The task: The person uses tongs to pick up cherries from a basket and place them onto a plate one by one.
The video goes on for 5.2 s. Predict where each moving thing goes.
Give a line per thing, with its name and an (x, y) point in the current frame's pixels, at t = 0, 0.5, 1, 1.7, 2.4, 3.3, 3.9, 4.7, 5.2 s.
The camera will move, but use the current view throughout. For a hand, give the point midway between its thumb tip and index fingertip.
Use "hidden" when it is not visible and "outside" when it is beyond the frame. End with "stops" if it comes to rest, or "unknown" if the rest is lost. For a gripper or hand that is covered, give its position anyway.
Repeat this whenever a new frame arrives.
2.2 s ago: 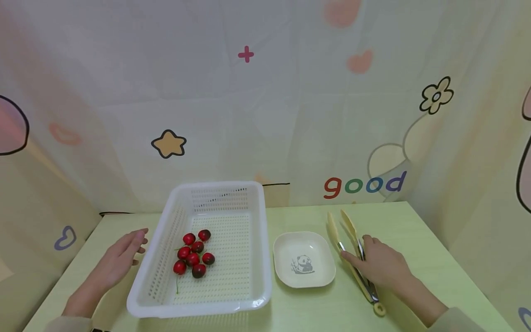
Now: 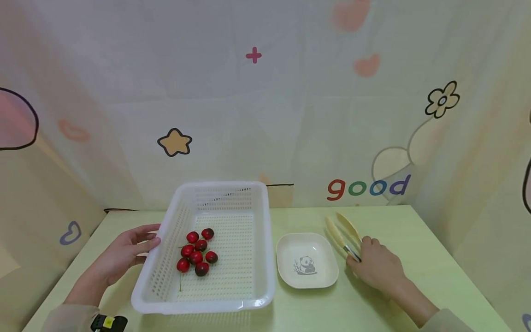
yellow and steel tongs: (358, 255) (360, 249) (357, 245) (358, 238) (355, 236) (345, 225) (333, 216) (319, 213) (308, 211)
right hand: (354, 248) (353, 239) (349, 238) (345, 230) (341, 228) (331, 218) (321, 212) (308, 209) (297, 207)

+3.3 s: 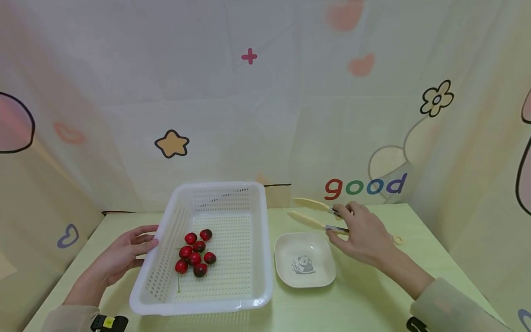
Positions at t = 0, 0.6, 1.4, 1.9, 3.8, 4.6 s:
yellow and steel tongs: (343, 224) (330, 216) (316, 212) (306, 211) (248, 234) (246, 242)
right hand: (328, 217) (318, 211) (305, 208) (295, 207) (247, 231) (243, 238)

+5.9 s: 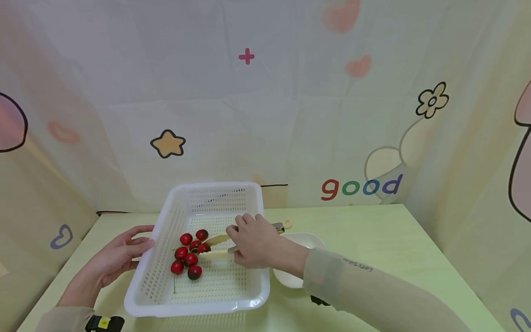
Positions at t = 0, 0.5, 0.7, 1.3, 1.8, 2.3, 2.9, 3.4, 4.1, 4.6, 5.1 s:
yellow and steel tongs: (243, 240) (247, 235) (248, 234) (255, 229) (264, 224) (275, 220) (298, 224) (317, 228) (338, 242) (347, 247) (350, 249)
red cherry with stem: (204, 248) (205, 242) (204, 240) (209, 232) (213, 221) (224, 213) (247, 212) (268, 212) (289, 227) (299, 233) (302, 236)
right hand: (241, 237) (245, 234) (246, 233) (254, 228) (260, 223) (270, 219) (289, 221) (307, 224) (325, 236) (334, 241) (337, 244)

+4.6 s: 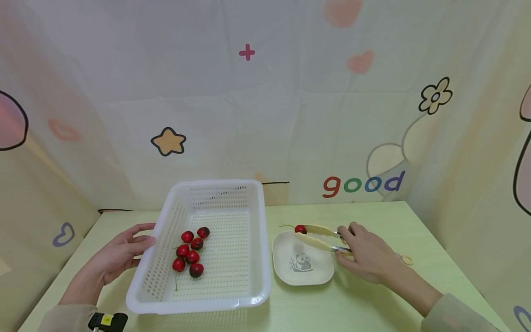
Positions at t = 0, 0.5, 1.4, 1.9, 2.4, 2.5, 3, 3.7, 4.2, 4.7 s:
yellow and steel tongs: (348, 244) (351, 247) (359, 248) (358, 247) (350, 238) (348, 236) (339, 234) (322, 231) (308, 232) (288, 235)
red cherry with stem: (300, 231) (303, 234) (311, 244) (302, 244) stops
right hand: (335, 239) (339, 242) (344, 242) (342, 240) (336, 233) (334, 231) (325, 228) (311, 227) (298, 228) (283, 233)

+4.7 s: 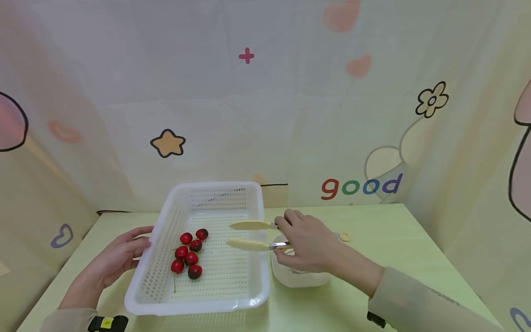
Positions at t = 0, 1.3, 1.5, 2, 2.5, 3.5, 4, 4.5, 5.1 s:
yellow and steel tongs: (287, 236) (242, 254) (240, 255) (237, 258) (233, 262) (235, 257) (245, 250) (263, 241) (284, 235)
dark red cherry: (194, 272) (194, 272) (194, 272) (192, 273) (191, 275) (190, 269) (195, 260) (209, 246) (228, 234)
right hand: (282, 234) (241, 251) (239, 254) (237, 255) (232, 259) (236, 255) (245, 248) (261, 240) (280, 234)

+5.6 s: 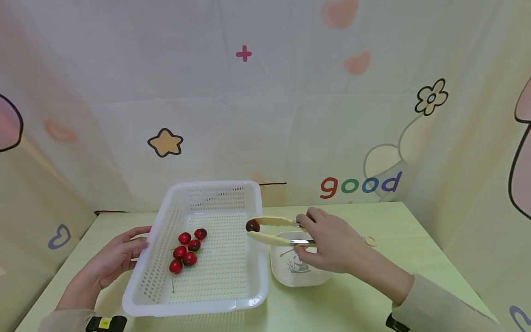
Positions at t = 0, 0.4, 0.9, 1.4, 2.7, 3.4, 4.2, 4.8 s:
yellow and steel tongs: (307, 234) (321, 240) (330, 255) (334, 265) (336, 261) (329, 240) (302, 223) (284, 219)
dark red cherry: (252, 227) (268, 230) (278, 248) (282, 262) (283, 271) stops
right hand: (299, 232) (311, 237) (319, 251) (321, 261) (325, 256) (318, 237) (295, 222) (280, 219)

